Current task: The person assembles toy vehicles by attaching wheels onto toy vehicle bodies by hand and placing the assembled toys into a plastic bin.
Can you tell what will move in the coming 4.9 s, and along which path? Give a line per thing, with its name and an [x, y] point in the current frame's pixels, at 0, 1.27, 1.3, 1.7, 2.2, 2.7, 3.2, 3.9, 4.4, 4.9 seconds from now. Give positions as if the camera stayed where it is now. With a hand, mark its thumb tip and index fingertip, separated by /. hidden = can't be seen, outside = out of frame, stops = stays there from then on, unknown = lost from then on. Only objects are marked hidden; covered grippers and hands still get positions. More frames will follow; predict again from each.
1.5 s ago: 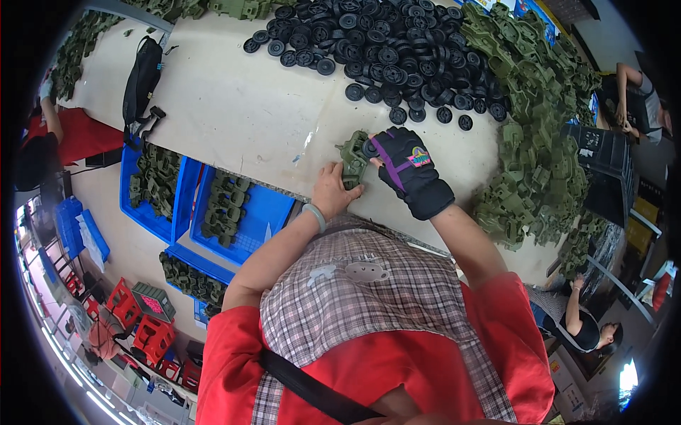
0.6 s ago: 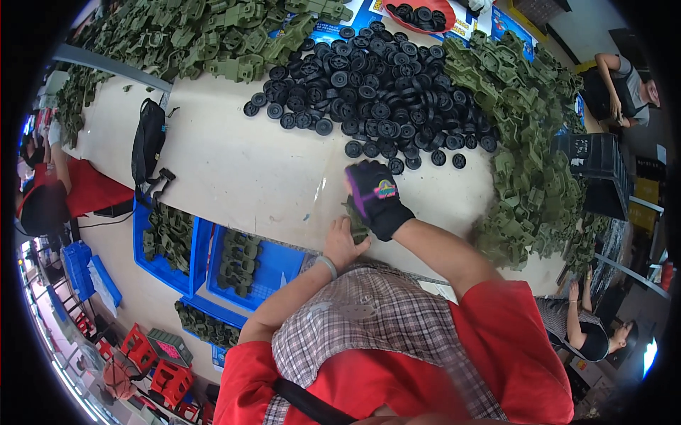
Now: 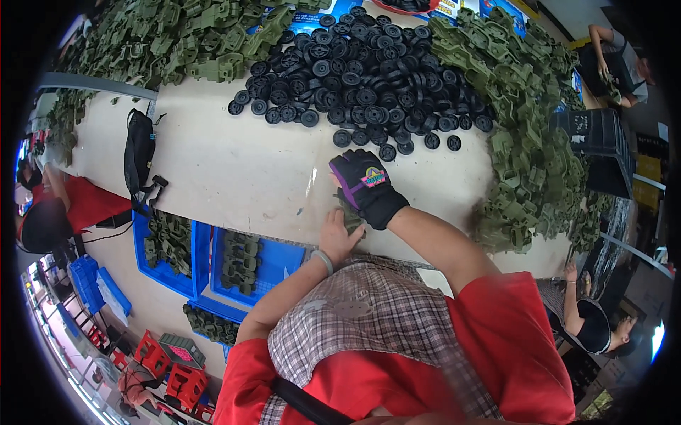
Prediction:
green toy vehicle body: [349, 210] [362, 214] [363, 215] [362, 217] [363, 218] [360, 218] [362, 220] [252, 246] [276, 192] [253, 178]
black toy wheel: [387, 152] [404, 147] [405, 148] [379, 217] [378, 217] hidden hidden hidden hidden hidden
left hand: [362, 227]/[343, 212] [345, 232]/[346, 203] [346, 233]/[346, 205] [349, 232]/[346, 206] [349, 232]/[347, 206] [351, 231]/[348, 207] [354, 230]/[350, 209] [254, 258]/[251, 255] [274, 198]/[275, 204] [256, 177]/[252, 193]
right hand: [334, 177]/[340, 169] [394, 168]/[394, 161] [396, 167]/[397, 160] [388, 211]/[381, 204] [386, 212]/[382, 199] [361, 208]/[358, 197] [355, 217]/[353, 203] [365, 194]/[362, 190] [366, 193]/[366, 186] [371, 188]/[369, 181]

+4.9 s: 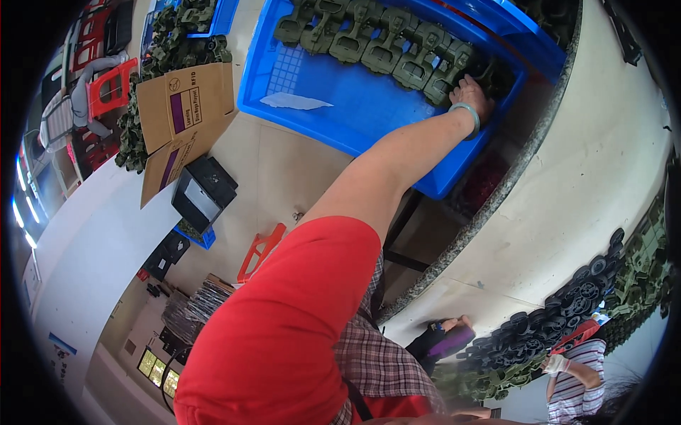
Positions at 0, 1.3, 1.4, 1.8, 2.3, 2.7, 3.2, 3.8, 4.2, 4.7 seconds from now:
green toy vehicle body: hidden hidden hidden hidden hidden [375, 338] [444, 324] [425, 332] [436, 298] [470, 270]
green toy vehicle body: hidden hidden hidden hidden hidden [367, 333] [425, 319] [407, 333] [406, 345] [406, 345]
green toy vehicle body: hidden hidden hidden hidden hidden [383, 343] [448, 343] [447, 366] stops
left hand: [494, 105]/[466, 79] [465, 124]/[479, 97] [438, 129]/[453, 110] [402, 99]/[414, 87] [498, 209]/[527, 212] [434, 309]/[443, 313] [435, 353]/[471, 337] [431, 344]/[448, 351] [431, 324]/[451, 310] [475, 283]/[501, 273]
right hand: [450, 290]/[455, 285] [444, 312]/[451, 309] [443, 315]/[452, 311] [440, 319]/[452, 313] [408, 383]/[421, 383] [356, 367]/[353, 359] [410, 364]/[410, 350] [413, 373]/[420, 379] [433, 379]/[444, 382] [485, 329]/[486, 336]

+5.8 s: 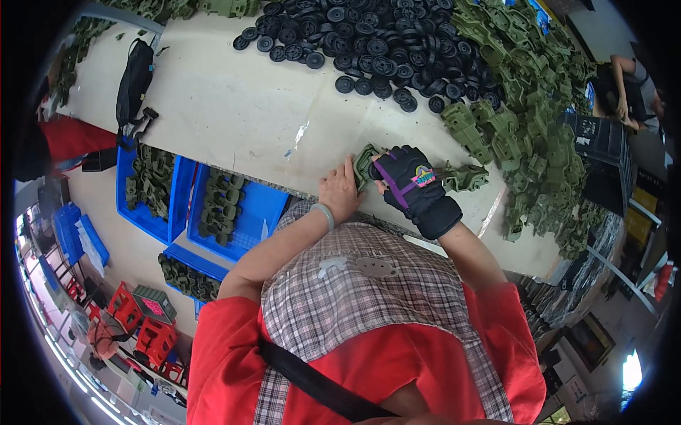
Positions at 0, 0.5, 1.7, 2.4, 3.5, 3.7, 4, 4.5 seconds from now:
green toy vehicle body: [364, 167] [358, 153] [355, 188] [329, 159] [352, 173] [352, 174] [352, 174] [356, 180]
black toy wheel: [376, 170] [368, 153] hidden [317, 140] hidden hidden hidden hidden
black toy wheel: [402, 96] [402, 96] [402, 96] [400, 95] [379, 162] [376, 166] [376, 166] hidden
left hand: [361, 195]/[346, 155] [355, 183]/[337, 139] [358, 190]/[352, 158] [337, 145]/[321, 146] [336, 180]/[339, 160] [338, 183]/[341, 159] [338, 182]/[342, 158] [341, 182]/[344, 163]
right hand: [381, 181]/[380, 162] [374, 166]/[374, 150] [348, 157]/[345, 146] [397, 108]/[404, 94] [384, 175]/[382, 159] [383, 179]/[380, 167] [378, 174]/[374, 158] [359, 163]/[353, 151]

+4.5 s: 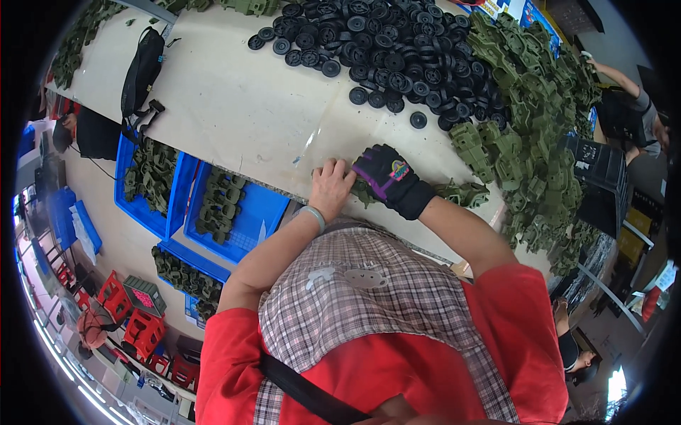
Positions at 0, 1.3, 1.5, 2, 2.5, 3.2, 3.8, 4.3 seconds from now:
green toy vehicle body: [360, 189] [337, 160] [336, 157] [337, 155] [338, 172] [337, 163] [339, 167] [323, 166]
black toy wheel: [418, 120] [390, 135] [353, 145] [350, 141] hidden hidden hidden [309, 139]
left hand: [346, 191]/[350, 173] [338, 172]/[319, 152] [348, 187]/[321, 154] [346, 185]/[324, 156] [347, 187]/[330, 165] [347, 189]/[329, 162] [348, 187]/[329, 162] [340, 172]/[326, 169]
right hand: [367, 174]/[362, 162] [391, 145]/[392, 129] [361, 155]/[354, 134] [358, 153]/[351, 130] [323, 145]/[312, 135] [333, 114]/[337, 109] [327, 115]/[335, 112] [365, 105]/[360, 93]

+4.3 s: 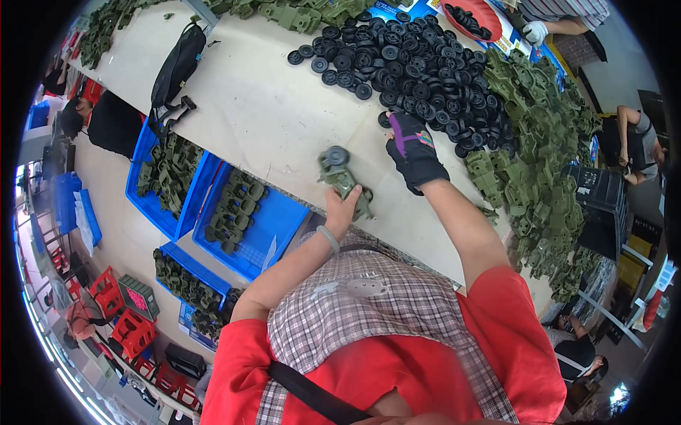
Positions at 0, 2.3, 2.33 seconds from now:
green toy vehicle body: [346, 185] [366, 194] [364, 195]
left hand: [362, 191]/[348, 188] [351, 201]/[352, 180] [352, 199]/[353, 181]
right hand: [394, 129]/[390, 118] [358, 181]/[356, 170] [361, 183]/[359, 172]

